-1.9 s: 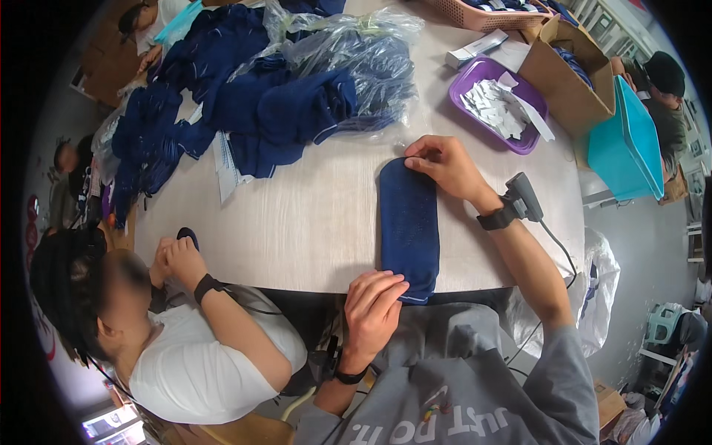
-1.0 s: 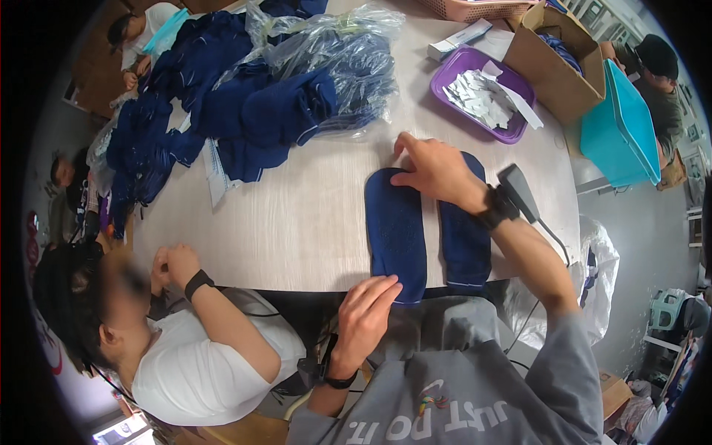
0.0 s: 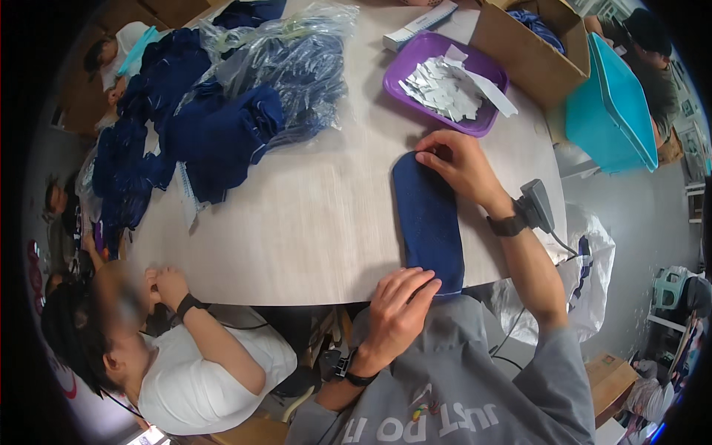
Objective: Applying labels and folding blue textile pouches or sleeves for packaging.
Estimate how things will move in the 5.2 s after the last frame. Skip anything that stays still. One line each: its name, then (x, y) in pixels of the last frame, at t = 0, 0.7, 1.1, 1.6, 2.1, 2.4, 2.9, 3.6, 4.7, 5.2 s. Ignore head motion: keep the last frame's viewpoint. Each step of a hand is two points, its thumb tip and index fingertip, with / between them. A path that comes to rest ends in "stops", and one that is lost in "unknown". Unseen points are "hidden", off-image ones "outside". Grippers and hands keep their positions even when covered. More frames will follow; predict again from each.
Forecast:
navy blue sock: (428, 220) (426, 223) (421, 233) (412, 265) (411, 251) (410, 247) (390, 238) (400, 259) (408, 259) (407, 268)
left hand: (425, 297)/(436, 281) (426, 293)/(436, 281) (419, 301)/(430, 294) (419, 315)/(409, 291) (405, 234)/(393, 210) (404, 225)/(397, 205) (359, 271)/(345, 260) (417, 294)/(413, 268) (417, 275)/(399, 235) (421, 276)/(385, 232)
right hand: (419, 158)/(420, 150) (417, 154)/(418, 149) (415, 162)/(416, 156) (447, 208)/(445, 196) (454, 223)/(454, 213) (454, 223)/(454, 213) (459, 216)/(458, 210) (432, 221)/(435, 208) (410, 224)/(409, 217) (397, 234)/(411, 254)

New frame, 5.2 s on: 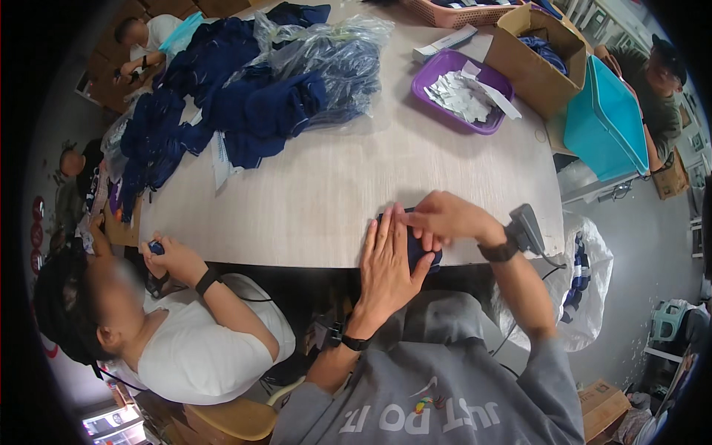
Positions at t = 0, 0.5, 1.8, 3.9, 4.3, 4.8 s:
navy blue sock: (417, 245) (418, 234) (417, 234) (382, 221) stops
clear plastic bag of eye masks: (334, 67) (334, 67) (334, 67) (323, 62) (320, 65) (317, 73)
left hand: (429, 254)/(401, 209) (413, 251)/(405, 211) (429, 257)/(422, 223) (401, 260)/(402, 238) stops
right hand: (411, 211)/(422, 232) (432, 262)/(434, 241) (432, 211)/(434, 201) (290, 71)/(308, 66) (323, 64)/(323, 50) (320, 69)/(332, 66)

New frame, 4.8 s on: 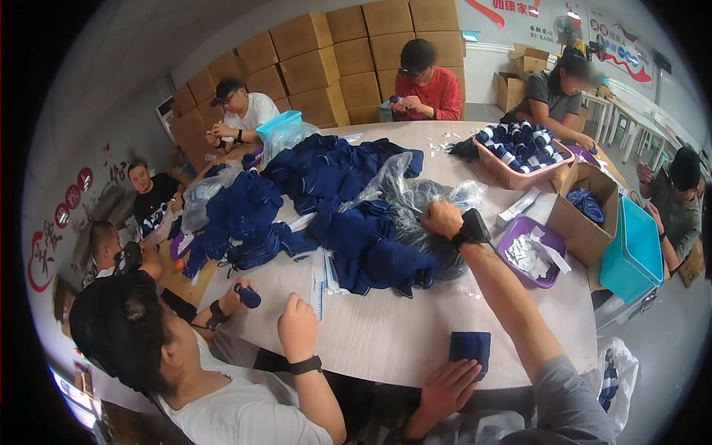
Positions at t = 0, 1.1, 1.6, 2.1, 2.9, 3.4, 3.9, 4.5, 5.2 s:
navy eye mask with black straps: hidden (507, 245) (526, 353) (514, 360) (487, 309) stops
navy eye mask with black straps: hidden hidden hidden hidden hidden hidden hidden (429, 199) (458, 339)
clear plastic bag of eye masks: (421, 220) (433, 229) (433, 229) (433, 229) (433, 229) (430, 230) (430, 236) (436, 234) (436, 234)
left hand: (475, 382)/(480, 364) (475, 381)/(480, 366) (464, 388)/(465, 380) (520, 404)/(514, 400) (438, 374)/(440, 370) (443, 370)/(444, 361) (446, 370)/(446, 361) (441, 368)/(440, 358) (457, 383)/(451, 368)
right hand: (422, 216)/(431, 216) (505, 275)/(499, 266) (525, 396)/(519, 376) (519, 370)/(521, 344) (503, 302)/(511, 283) (427, 209)/(430, 205) (425, 222)/(431, 215) (430, 190)/(440, 183) (478, 393)/(477, 389)

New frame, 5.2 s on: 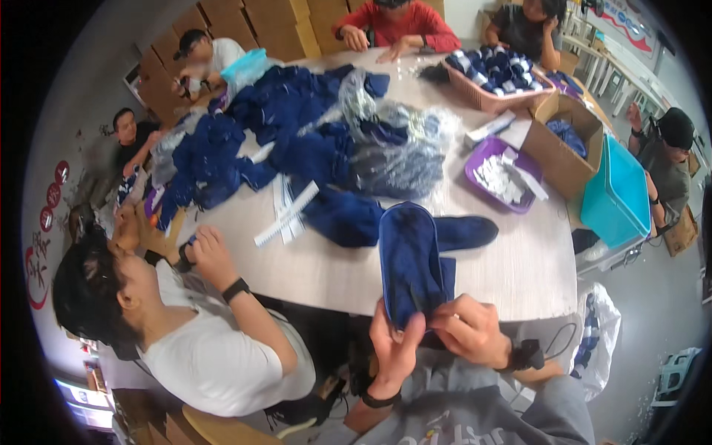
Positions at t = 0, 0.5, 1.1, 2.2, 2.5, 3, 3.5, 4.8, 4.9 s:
navy eye mask with black straps: (411, 263) (462, 344) (447, 311) (458, 310) (453, 312) (439, 306) (435, 297) (421, 286) (422, 286)
left hand: (412, 313)/(406, 295) (446, 339)/(431, 311) (453, 321)/(429, 304) (460, 332)/(450, 316) (456, 327)/(452, 319) (451, 326)/(442, 324) (446, 318)/(438, 312) (434, 318)/(434, 310) (434, 318)/(435, 310)
right hand: (437, 325)/(435, 320) (463, 334)/(461, 321) (455, 309)/(457, 297) (472, 294)/(475, 288) (464, 299)/(466, 293) (474, 301)/(480, 289) (450, 325)/(454, 317) (440, 327)/(435, 335) (437, 329)/(433, 335)

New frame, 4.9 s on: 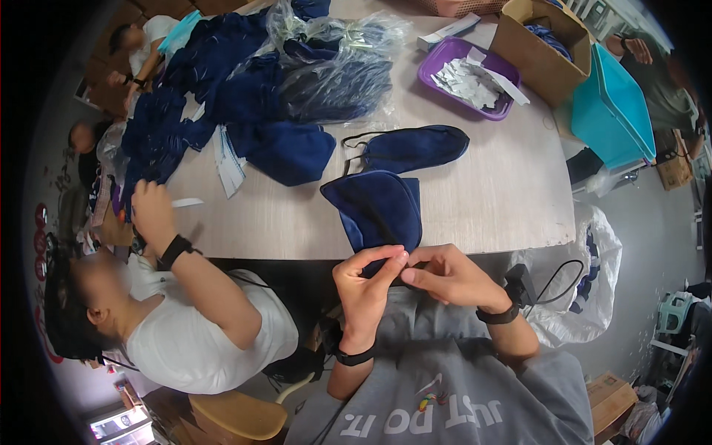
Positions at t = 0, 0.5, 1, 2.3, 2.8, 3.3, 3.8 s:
navy eye mask with black straps: (379, 218) (393, 227) (438, 248) (426, 226) (414, 225) stops
left hand: (399, 256)/(399, 247) (407, 261)/(406, 255) (443, 278)/(444, 261) (445, 286)/(431, 226) (432, 288)/(421, 226) (435, 301)/(425, 232) (437, 292)/(418, 247)
right hand: (403, 271)/(401, 278) (451, 370)/(447, 368) (429, 223)/(433, 240) (443, 288)/(458, 278) (445, 285)/(452, 275) (453, 292)/(457, 285) (445, 287)/(451, 284)

